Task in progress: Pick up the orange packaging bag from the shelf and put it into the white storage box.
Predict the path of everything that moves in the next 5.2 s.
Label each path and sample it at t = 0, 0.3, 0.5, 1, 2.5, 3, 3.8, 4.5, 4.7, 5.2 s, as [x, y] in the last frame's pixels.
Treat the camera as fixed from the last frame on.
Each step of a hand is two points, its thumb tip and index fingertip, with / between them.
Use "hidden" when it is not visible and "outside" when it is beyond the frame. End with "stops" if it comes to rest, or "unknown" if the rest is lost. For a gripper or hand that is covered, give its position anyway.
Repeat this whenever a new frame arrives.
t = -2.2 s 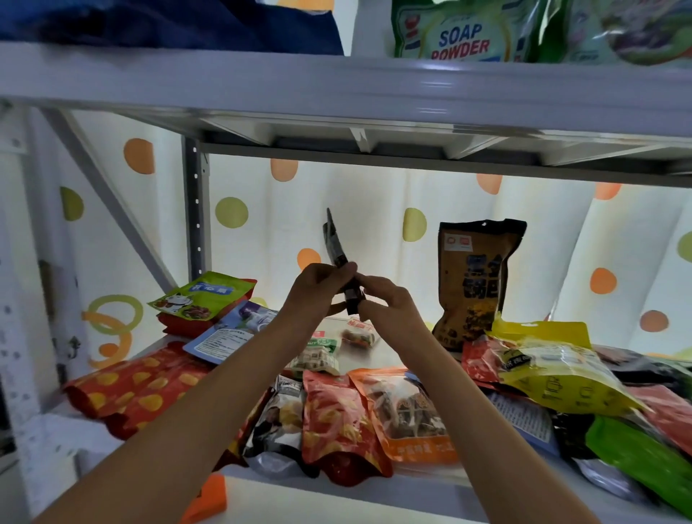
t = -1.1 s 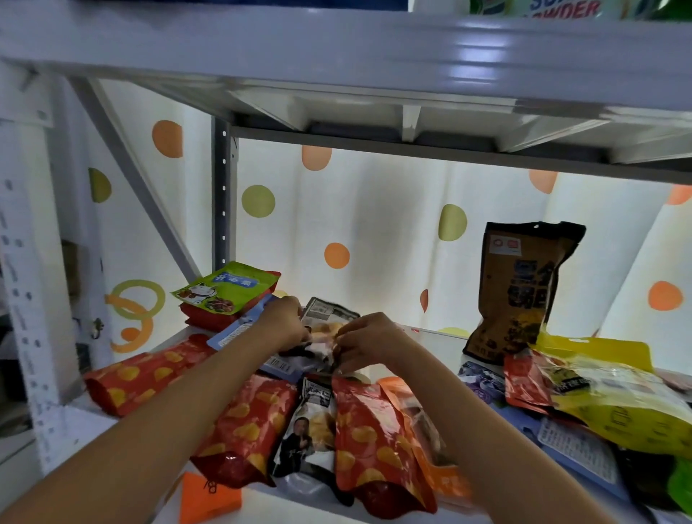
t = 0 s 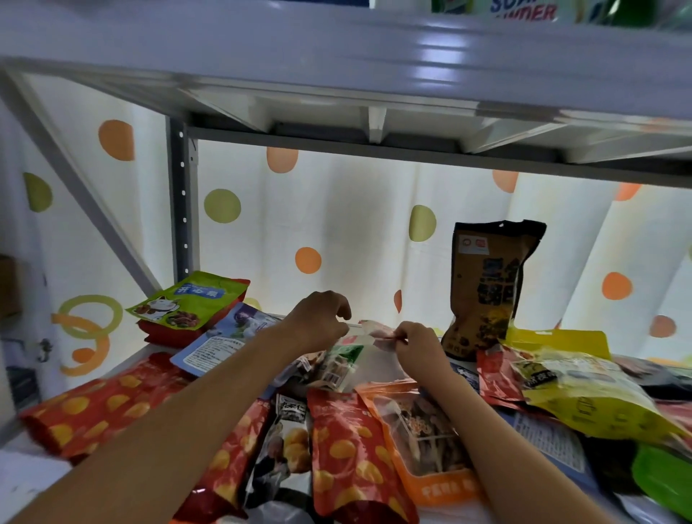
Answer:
small clear red-edged packet of round snacks: [375, 331] [403, 312] [401, 293] [389, 294] [349, 334] [349, 359] [332, 352] stops
left hand: [346, 323]/[349, 311] [357, 321]/[355, 314] [373, 308]/[351, 298] [385, 306]/[380, 301] [350, 329]/[327, 310] [353, 338]/[341, 328] [504, 351]/[501, 340] [541, 412]/[535, 394] [542, 419]/[532, 398] [560, 478]/[522, 398]
right hand: [401, 343]/[395, 345] [417, 324]/[413, 324] [424, 310]/[416, 309] [411, 313]/[394, 314] [377, 354]/[367, 330] [395, 354]/[379, 339] [567, 365]/[550, 350] [614, 407]/[587, 389] stops

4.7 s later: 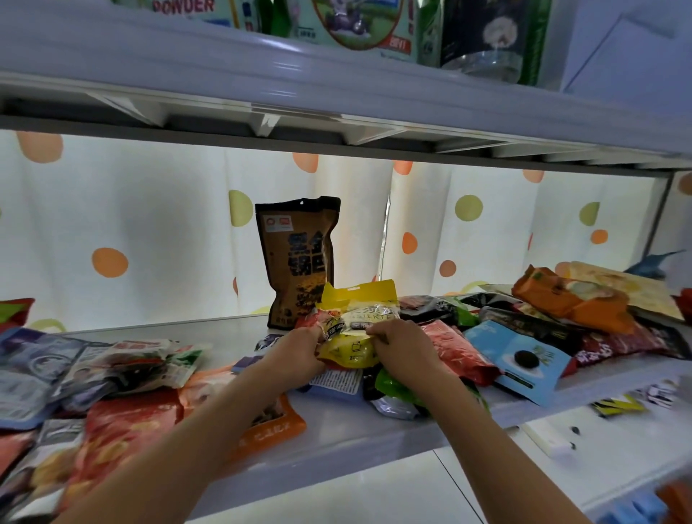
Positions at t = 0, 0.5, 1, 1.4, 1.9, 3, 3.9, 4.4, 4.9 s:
purple-blue blueberry pouch: [330, 378] [330, 378] [327, 374] [288, 337] [275, 378] outside outside outside outside
left hand: [330, 362]/[326, 347] [339, 404]/[318, 350] [287, 400]/[293, 393] [258, 317]/[264, 294] [208, 297]/[221, 293] outside outside outside outside
right hand: [376, 335]/[364, 327] [371, 337]/[364, 327] [366, 347]/[365, 324] [352, 341]/[347, 355] [339, 411]/[322, 381] outside outside outside outside

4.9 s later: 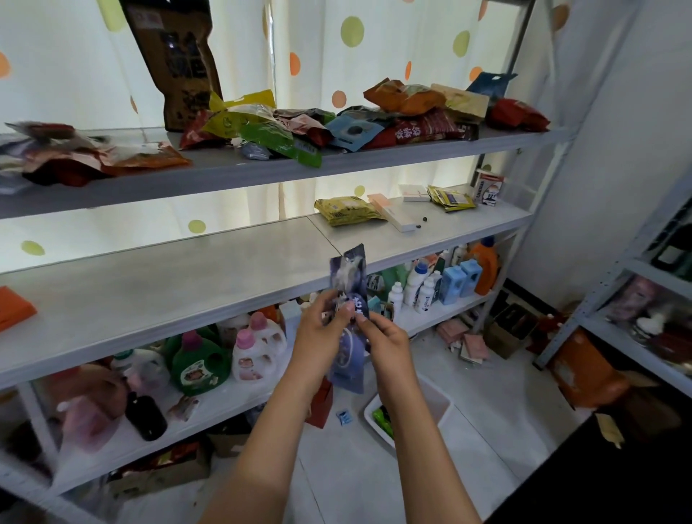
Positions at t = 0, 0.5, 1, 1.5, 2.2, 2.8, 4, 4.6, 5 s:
purple-blue blueberry pouch: [348, 318] [337, 318] [325, 321] [323, 304] [162, 150] [142, 139] [135, 142] stops
yellow corn silk tea bag: [240, 115] [240, 115] [240, 115] [240, 115] [240, 115] [240, 115] [239, 115] [227, 80] [210, 51]
left hand: [349, 301]/[345, 292] [316, 297]/[331, 297] [286, 301]/[302, 299] [292, 310]/[294, 307] [132, 175]/[112, 152] [116, 125]/[95, 115] [225, 100]/[200, 110] [224, 87]/[202, 88] [205, 81]/[180, 62]
right hand: [357, 318]/[350, 316] [365, 325]/[356, 306] [358, 326]/[367, 312] [354, 315]/[360, 303] [195, 156]/[193, 139] [178, 132]/[180, 138] [247, 100]/[269, 103] [231, 73]/[254, 70] [223, 60]/[246, 46]

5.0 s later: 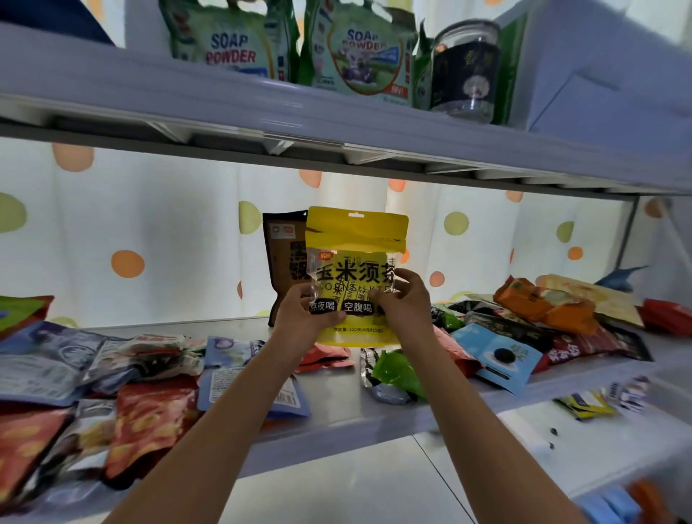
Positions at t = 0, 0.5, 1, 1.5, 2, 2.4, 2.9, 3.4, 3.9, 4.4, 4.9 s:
yellow corn silk tea bag: [355, 278] [366, 311] [387, 405] outside outside outside outside outside outside outside outside
left hand: [347, 314]/[320, 288] [337, 379]/[319, 309] [366, 472]/[353, 397] outside outside outside outside outside outside outside outside
right hand: [370, 290]/[393, 271] [375, 323]/[418, 298] [411, 407]/[420, 393] outside outside outside outside outside outside outside outside

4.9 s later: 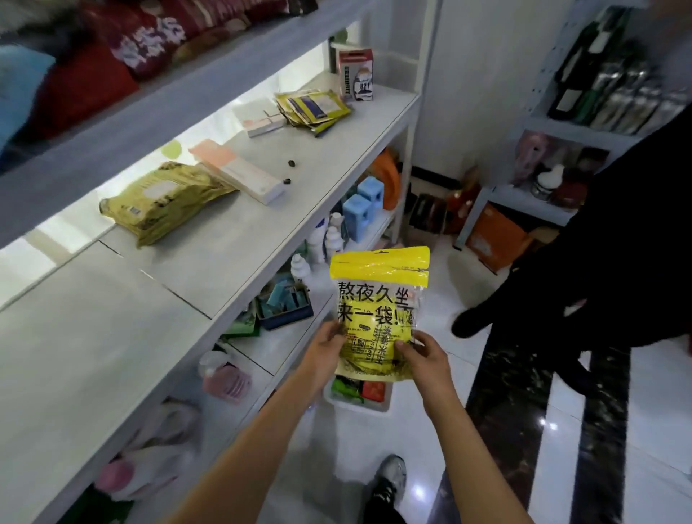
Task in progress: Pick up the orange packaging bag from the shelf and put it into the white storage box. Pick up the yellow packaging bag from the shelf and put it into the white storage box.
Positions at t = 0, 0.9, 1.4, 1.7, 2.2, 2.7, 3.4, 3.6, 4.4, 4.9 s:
yellow corn silk tea bag: [377, 314] [363, 370] [362, 355] [363, 349] stops
left hand: [343, 340]/[351, 329] [340, 373]/[348, 366] [345, 356]/[347, 350] [361, 350]/[366, 341] [376, 327]/[374, 302] [62, 506]/[42, 432] unknown
right hand: [399, 342]/[404, 332] [370, 376]/[373, 375] [366, 365]/[375, 360] [375, 351]/[375, 340] [406, 338]/[394, 311] [193, 431]/[141, 384] outside outside outside outside

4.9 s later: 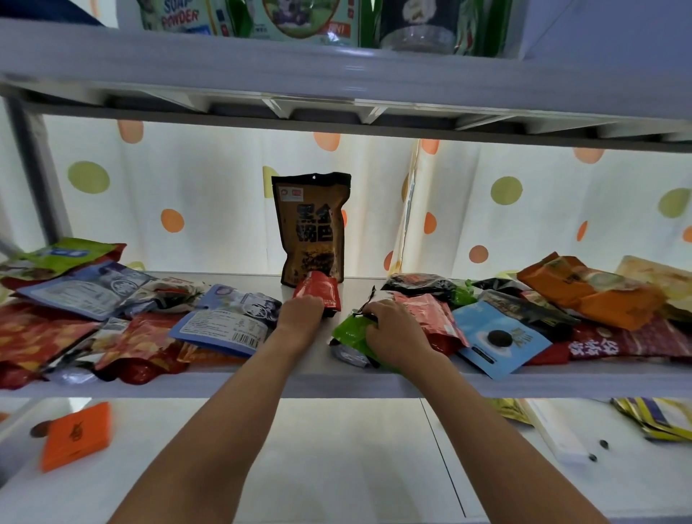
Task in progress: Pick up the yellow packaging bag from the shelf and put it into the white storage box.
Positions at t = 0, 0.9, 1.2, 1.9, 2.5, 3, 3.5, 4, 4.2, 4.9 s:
orange-red chestnut pouch: [318, 293] [251, 317] [247, 329] outside outside outside outside outside outside outside
left hand: [311, 307]/[313, 303] [237, 221]/[246, 232] [192, 234]/[208, 243] outside outside outside outside outside outside outside
right hand: [373, 327]/[364, 314] [216, 392]/[246, 303] [222, 387]/[227, 351] outside outside outside outside outside outside outside

